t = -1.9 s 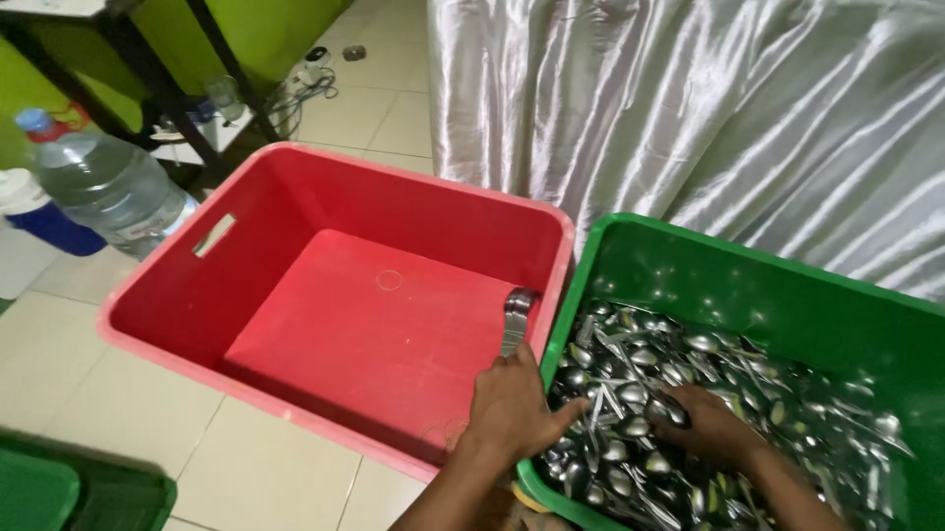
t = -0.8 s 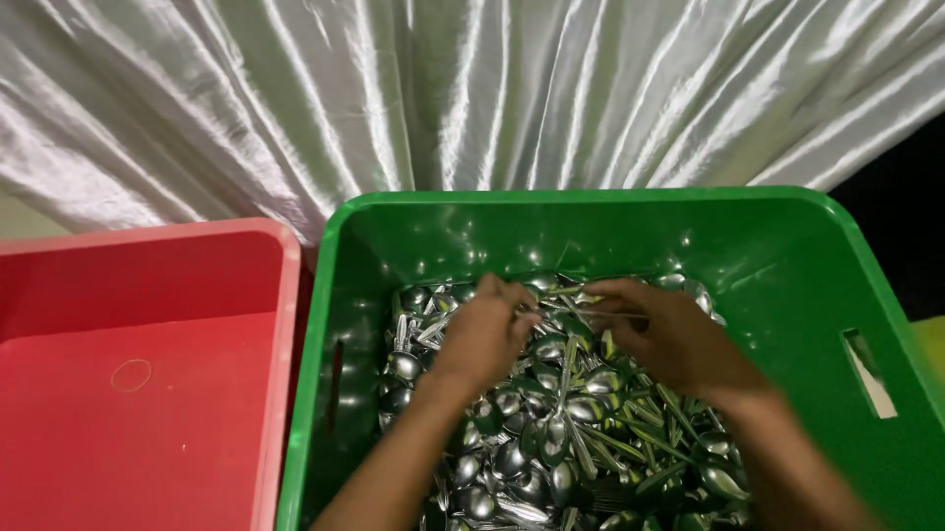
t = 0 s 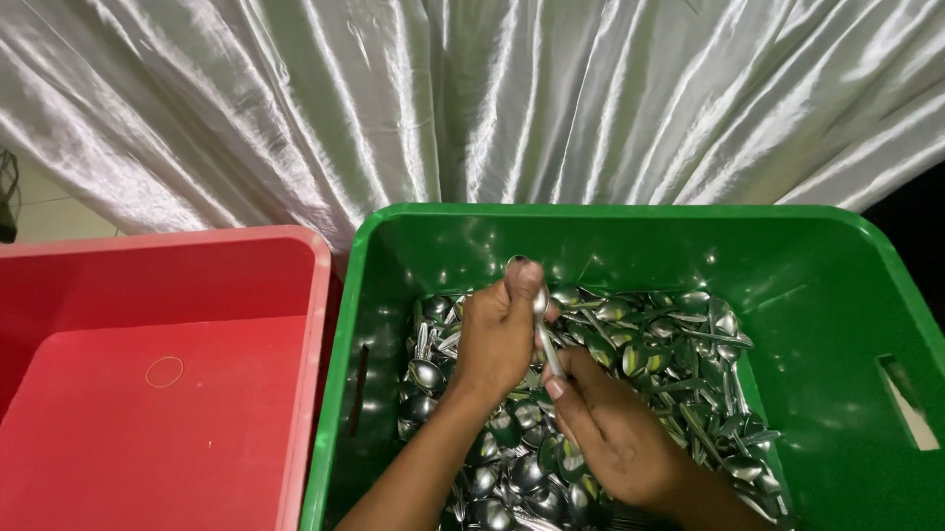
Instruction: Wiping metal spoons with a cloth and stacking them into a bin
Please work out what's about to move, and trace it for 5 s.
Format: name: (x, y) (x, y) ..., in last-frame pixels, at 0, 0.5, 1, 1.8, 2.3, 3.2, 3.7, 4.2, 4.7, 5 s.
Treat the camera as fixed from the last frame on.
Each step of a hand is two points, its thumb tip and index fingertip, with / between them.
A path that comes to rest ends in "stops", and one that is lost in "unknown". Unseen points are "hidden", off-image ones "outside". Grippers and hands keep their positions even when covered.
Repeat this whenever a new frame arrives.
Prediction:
small bunch of metal spoons: (539, 313) (580, 348) (623, 387) (615, 325) (611, 327) (578, 340) (574, 338) (571, 336) (569, 335) (579, 333)
left hand: (531, 269)/(555, 313) (576, 310)/(573, 357) (624, 355)/(617, 394) (621, 350)/(628, 395) (624, 359)/(615, 401) (550, 381)/(546, 374) unknown
right hand: (559, 388)/(546, 389) (616, 361)/(598, 312) (626, 344)/(591, 333) (613, 320)/(594, 289) (613, 327)/(600, 326) outside outside outside outside outside

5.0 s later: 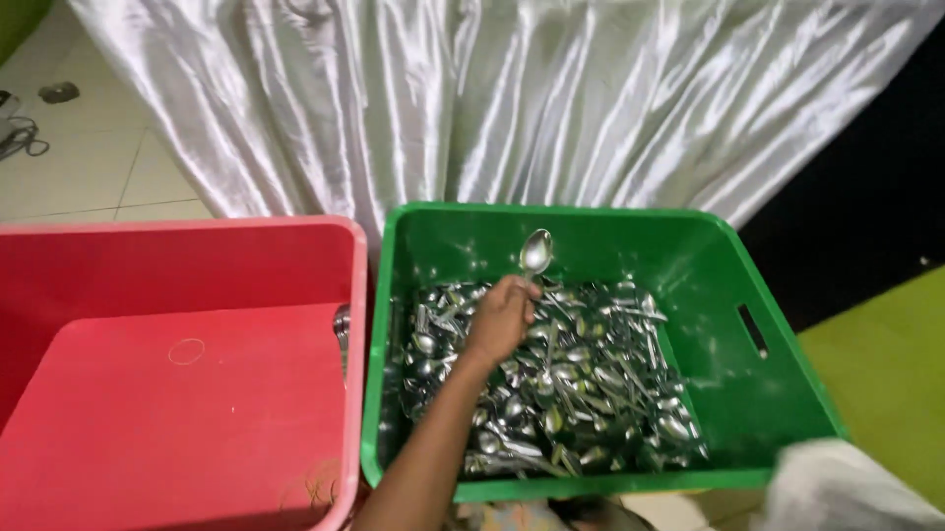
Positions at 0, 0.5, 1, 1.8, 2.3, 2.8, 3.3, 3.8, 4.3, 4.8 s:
small bunch of metal spoons: (532, 265) (532, 243) (508, 220) (493, 216) (493, 217) (488, 225) (491, 219) (498, 216) (501, 201) (501, 198)
white patterned cloth: (842, 494) (591, 374) (577, 344) (589, 370) (587, 371) (588, 368) (591, 362) (588, 354) stops
left hand: (515, 289)/(537, 297) (541, 275)/(530, 280) (506, 252)/(512, 271) (484, 252)/(484, 273) (487, 254)/(485, 289) (477, 257)/(482, 295) (484, 254)/(484, 287) (495, 251)/(492, 284) (499, 245)/(494, 269) (494, 241)/(498, 269)
right hand: (874, 295)/(867, 265) (559, 260)/(553, 252) (512, 198)/(520, 180) (504, 230)/(507, 226) (501, 238)/(512, 234) (495, 240)/(499, 244) (491, 218)/(510, 231) (506, 200)/(512, 205) (525, 177)/(520, 178) (530, 188)/(523, 178)

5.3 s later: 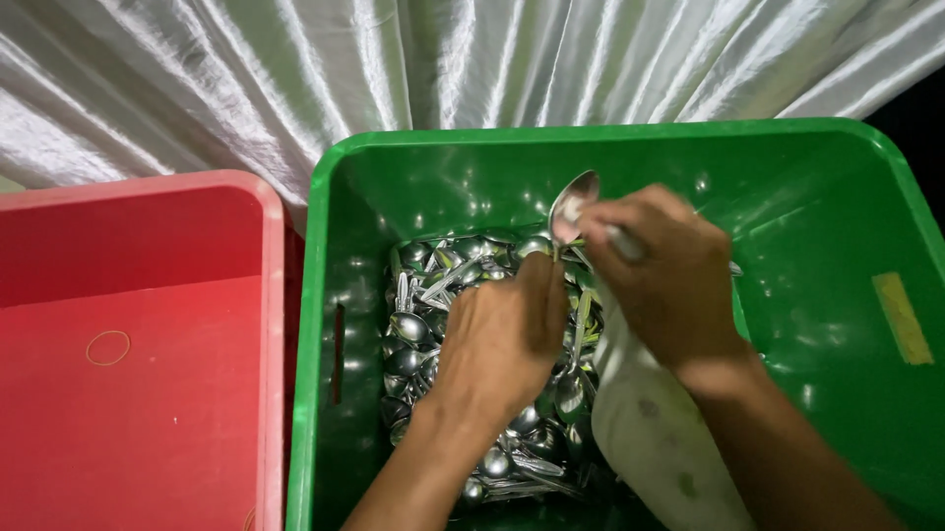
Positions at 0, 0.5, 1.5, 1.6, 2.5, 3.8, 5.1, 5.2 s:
small bunch of metal spoons: (564, 226) (570, 225) (544, 200) (535, 187) (600, 241) (600, 251) (578, 286) (595, 286)
white patterned cloth: (650, 413) (649, 413) (661, 415) (657, 385) (680, 424) (690, 413) (707, 424) (708, 422)
left hand: (553, 280)/(544, 306) (561, 279)/(544, 303) (530, 255)/(528, 304) (518, 236)/(525, 291) (568, 280)/(542, 343) (566, 280)/(538, 341) (558, 282)/(590, 235) (570, 262)/(613, 246)
right hand: (589, 227)/(588, 219) (580, 220)/(587, 219) (595, 233)/(595, 234) (682, 194)/(658, 177) (627, 233)/(622, 246) (639, 193)/(630, 178) (649, 243)/(643, 249) (637, 247)/(632, 244)

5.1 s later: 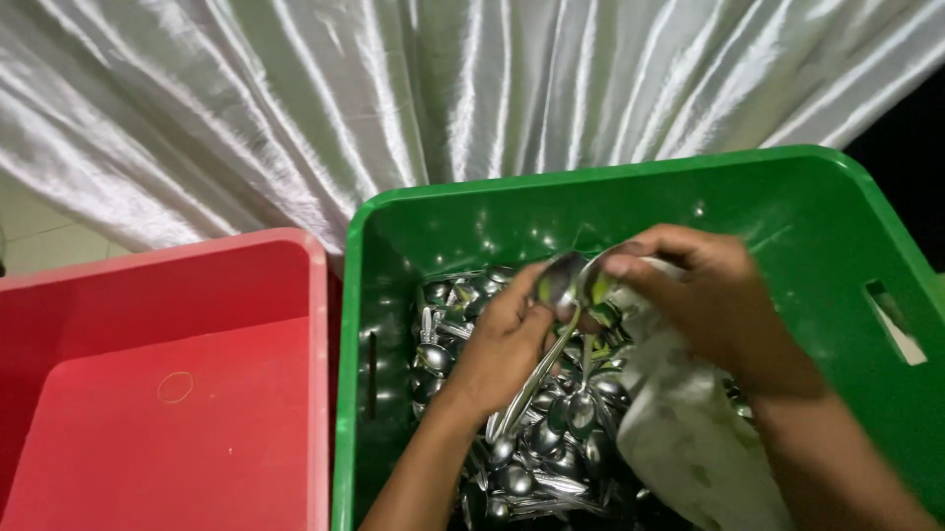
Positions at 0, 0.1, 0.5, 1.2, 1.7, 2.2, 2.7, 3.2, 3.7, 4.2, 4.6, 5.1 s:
small bunch of metal spoons: (565, 310) (579, 308) (548, 292) (536, 292) (534, 299) (534, 299) (529, 300) (554, 298) (548, 299) (549, 305) (550, 299) (513, 277)
white patterned cloth: (682, 420) (686, 421) (693, 418) (650, 421) (625, 425) (629, 423) (632, 441) (640, 441) (645, 440) (646, 435) (648, 451) (686, 442)
left hand: (549, 308)/(575, 268) (552, 287)/(593, 275) (551, 302)/(556, 266) (544, 285)/(560, 280) (512, 279)/(544, 244) (531, 310)/(555, 273) (521, 340)/(539, 265) (539, 363)/(564, 281) (540, 343)/(557, 266) (545, 348)/(561, 271) (536, 357)/(551, 268) (511, 312)/(513, 258)
right hand: (617, 269)/(616, 275) (611, 274)/(608, 272) (650, 251)/(636, 249) (598, 256)/(607, 247) (542, 307)/(528, 278) (549, 280)/(548, 264) (536, 348)/(534, 327) (551, 340)/(557, 320) (579, 305)/(548, 305) (566, 286)/(571, 276) (551, 348)/(551, 328) (624, 339)/(617, 343)

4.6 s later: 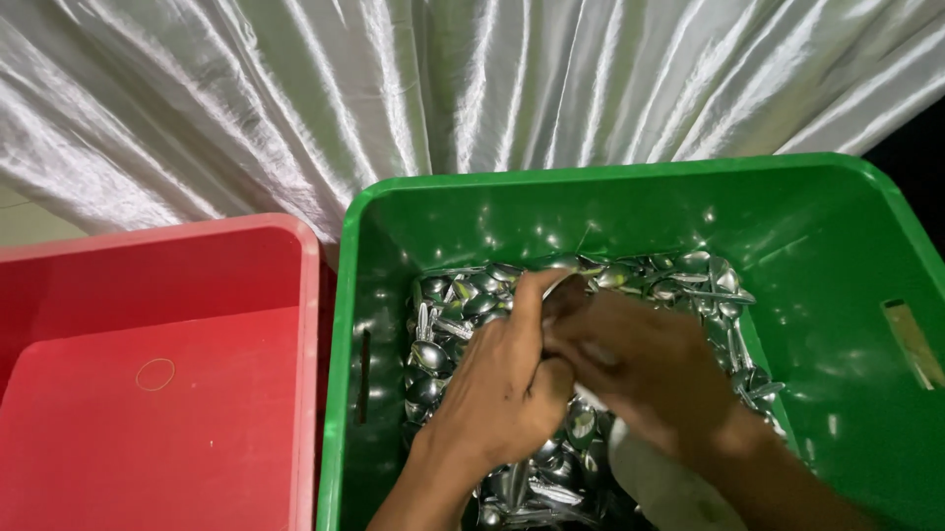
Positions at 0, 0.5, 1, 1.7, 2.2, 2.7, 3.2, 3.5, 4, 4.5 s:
small bunch of metal spoons: (558, 307) (515, 277) (475, 259) (562, 297) (571, 314) (551, 297) (564, 283) (574, 293) (567, 287) (564, 290)
white patterned cloth: (657, 475) (685, 452) (680, 480) (659, 457) (668, 447) (670, 430) (658, 453) (659, 442) (674, 451) (667, 446)
metal spoon: hidden (580, 389) (561, 393) (558, 356) hidden hidden hidden hidden hidden hidden
left hand: (542, 370)/(560, 273) (511, 315)/(516, 257) (472, 278)/(483, 238) (565, 314)/(586, 280) (569, 314)/(575, 245) (524, 273)/(554, 327) (544, 289)/(578, 334) (555, 299)/(595, 338) (560, 312)/(595, 340) (563, 339)/(580, 324)
right hand: (556, 358)/(557, 337) (625, 343)/(618, 347) (571, 406)/(577, 383) (564, 304)/(573, 341) (589, 279)/(584, 304) (648, 268)/(638, 220) (576, 287)/(581, 284) (596, 270)/(599, 260) (596, 267)/(604, 260) (591, 269)/(606, 270)

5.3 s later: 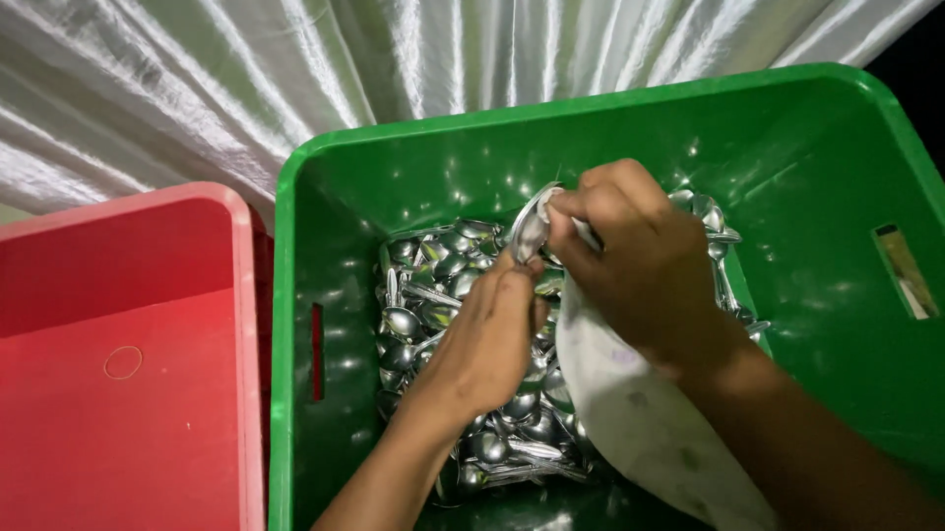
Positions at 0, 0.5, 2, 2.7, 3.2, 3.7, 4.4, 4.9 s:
small bunch of metal spoons: (527, 242) (527, 242) (565, 273) (474, 215) (462, 258) (501, 327) (521, 310) (511, 281)
white patterned cloth: (638, 398) (635, 400) (658, 412) (638, 426) (640, 415) (630, 436) (638, 421) (626, 417)
metal spoon: hidden hidden hidden (531, 299) (554, 316) (516, 364) hidden hidden
left hand: (517, 270)/(554, 295) (522, 279)/(542, 297) (559, 258)/(587, 312) (445, 201)/(495, 251) (424, 200)/(494, 260) (496, 226)/(552, 294) (507, 230)/(569, 305) (465, 219)/(541, 282)
right hand: (556, 218)/(566, 199) (574, 199)/(588, 200) (588, 279)/(571, 255) (540, 316)/(564, 321) (579, 246)/(571, 249) (532, 273)/(543, 261) (543, 294)/(532, 244) (560, 277)/(559, 250)

